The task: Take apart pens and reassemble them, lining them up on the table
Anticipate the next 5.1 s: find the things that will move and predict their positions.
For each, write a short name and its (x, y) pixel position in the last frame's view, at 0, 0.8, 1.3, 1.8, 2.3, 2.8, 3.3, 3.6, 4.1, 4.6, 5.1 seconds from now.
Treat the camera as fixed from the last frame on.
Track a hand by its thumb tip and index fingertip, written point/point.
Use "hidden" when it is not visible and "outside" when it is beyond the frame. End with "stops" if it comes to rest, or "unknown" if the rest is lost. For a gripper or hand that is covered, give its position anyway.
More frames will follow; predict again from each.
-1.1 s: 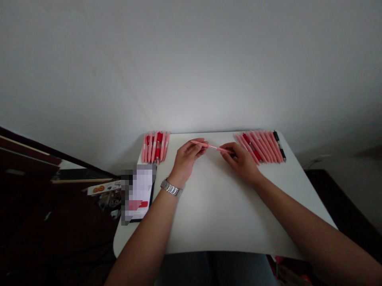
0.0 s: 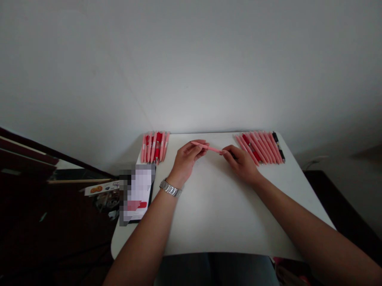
left hand: (203, 146)/(205, 143) (202, 146)/(204, 144) (201, 146)/(203, 144) (201, 145)/(202, 143) (201, 145)/(203, 143) (196, 142)/(203, 142) stops
right hand: (222, 153)/(222, 156) (222, 153)/(222, 157) (220, 155)/(220, 153) (220, 156)/(221, 147) (221, 153)/(221, 149) (221, 153)/(221, 151) (222, 153)/(221, 154) (221, 155)/(222, 147) (220, 155)/(220, 153) (222, 153)/(221, 154) (221, 154)/(221, 149)

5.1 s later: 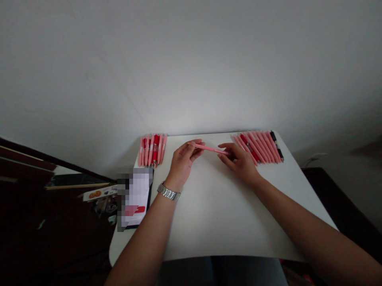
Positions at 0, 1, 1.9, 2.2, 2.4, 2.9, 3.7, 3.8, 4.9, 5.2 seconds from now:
pink pen: (211, 149) (219, 156) (219, 161) stops
left hand: (194, 143)/(200, 142) (202, 148)/(205, 148) (220, 165)/(214, 155) (220, 166)/(216, 147) stops
right hand: (219, 155)/(219, 149) (229, 148)/(229, 152) (226, 148)/(224, 146) (222, 151)/(224, 140) (221, 153)/(222, 140) (221, 153)/(220, 140) stops

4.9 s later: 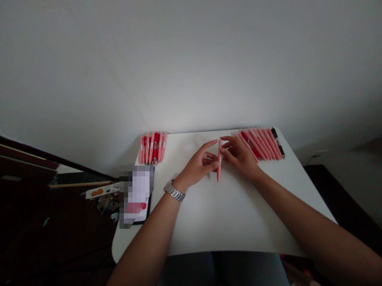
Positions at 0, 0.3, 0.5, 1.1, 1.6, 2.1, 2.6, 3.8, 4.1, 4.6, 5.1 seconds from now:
pink pen: (220, 160) (220, 159) (220, 159) (219, 159) (219, 159) (219, 157) (218, 154) (217, 156) (214, 154) (218, 152) (227, 143)
left hand: (222, 164)/(218, 143) (222, 165)/(218, 142) (222, 165)/(218, 143) (222, 165)/(218, 142) (222, 164)/(218, 142) (221, 162)/(217, 142) (219, 158)/(219, 144) (215, 151)/(215, 150) (209, 146)/(209, 146) stops
right hand: (221, 151)/(221, 140) (222, 151)/(221, 140) (221, 151)/(221, 141) (221, 151)/(221, 140) (221, 151)/(222, 138) (222, 151)/(223, 136) (221, 152)/(221, 151) (218, 159)/(218, 160) (216, 161)/(218, 156) (220, 156)/(220, 155) (230, 146)/(228, 144)

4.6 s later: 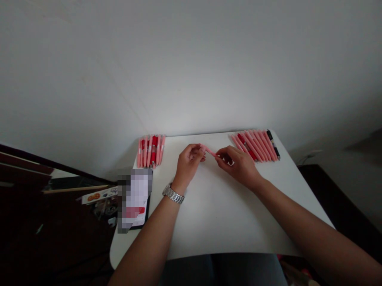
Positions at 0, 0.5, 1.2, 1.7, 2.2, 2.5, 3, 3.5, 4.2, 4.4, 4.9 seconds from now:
pink pen: (215, 155) (224, 145) (243, 140) (247, 144) (246, 145) (246, 145) (247, 147) stops
left hand: (206, 149)/(204, 149) (204, 149)/(204, 150) (205, 150)/(205, 152) (205, 150)/(205, 152) (205, 150)/(206, 152) (205, 150)/(206, 152) (204, 150)/(205, 152) (204, 150)/(205, 153) (204, 150)/(206, 153) (207, 152)/(208, 154) (177, 150)/(179, 150)
right hand: (217, 159)/(217, 158) (226, 148)/(225, 147) (244, 142)/(243, 142) (249, 146)/(248, 148) (247, 147)/(246, 147) (247, 147)/(247, 146) (228, 151)/(234, 155) (215, 157)/(220, 161) stops

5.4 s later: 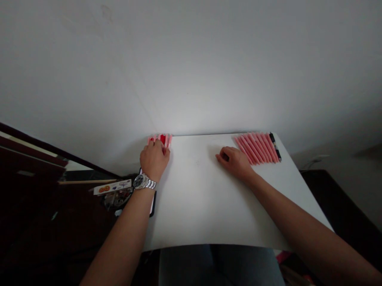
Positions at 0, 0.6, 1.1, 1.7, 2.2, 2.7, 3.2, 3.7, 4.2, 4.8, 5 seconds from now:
pink pen: (167, 146) (168, 146) (174, 140) (208, 145) (214, 151) (211, 153) (212, 151) (212, 156) stops
left hand: (166, 148)/(163, 148) (166, 149)/(163, 148) (173, 145)/(172, 145) (200, 149)/(200, 150) (207, 155)/(207, 154) (210, 157)/(209, 155) (205, 150)/(208, 146) (206, 150)/(212, 147) (206, 151)/(213, 145) (206, 150)/(213, 151) (206, 150)/(213, 152)
right hand: (218, 156)/(224, 160) (218, 156)/(224, 160) (218, 156)/(224, 160) (219, 155)/(225, 159) (222, 151)/(227, 156) (215, 159)/(214, 156) (218, 157)/(217, 154) (215, 160)/(214, 156) (217, 159)/(213, 160) stops

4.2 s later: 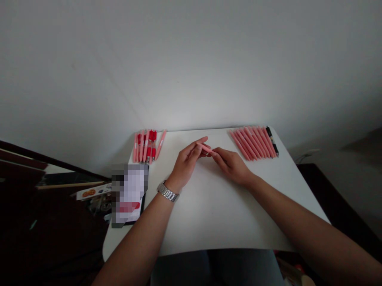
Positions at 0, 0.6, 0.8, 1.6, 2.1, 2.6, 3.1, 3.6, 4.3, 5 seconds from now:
left hand: (201, 147)/(208, 140) (201, 146)/(208, 147) (201, 146)/(208, 148) (201, 146)/(207, 145) (202, 147)/(207, 145) (203, 148)/(208, 145) (202, 147)/(209, 149) (202, 147)/(207, 147) stops
right hand: (213, 156)/(209, 158) (211, 156)/(209, 158) (212, 156)/(211, 159) (211, 157)/(210, 155) (212, 156)/(210, 156) (214, 155)/(208, 154) (212, 156)/(210, 155) (212, 156)/(211, 155) (214, 154)/(208, 150) (214, 157)/(213, 153)

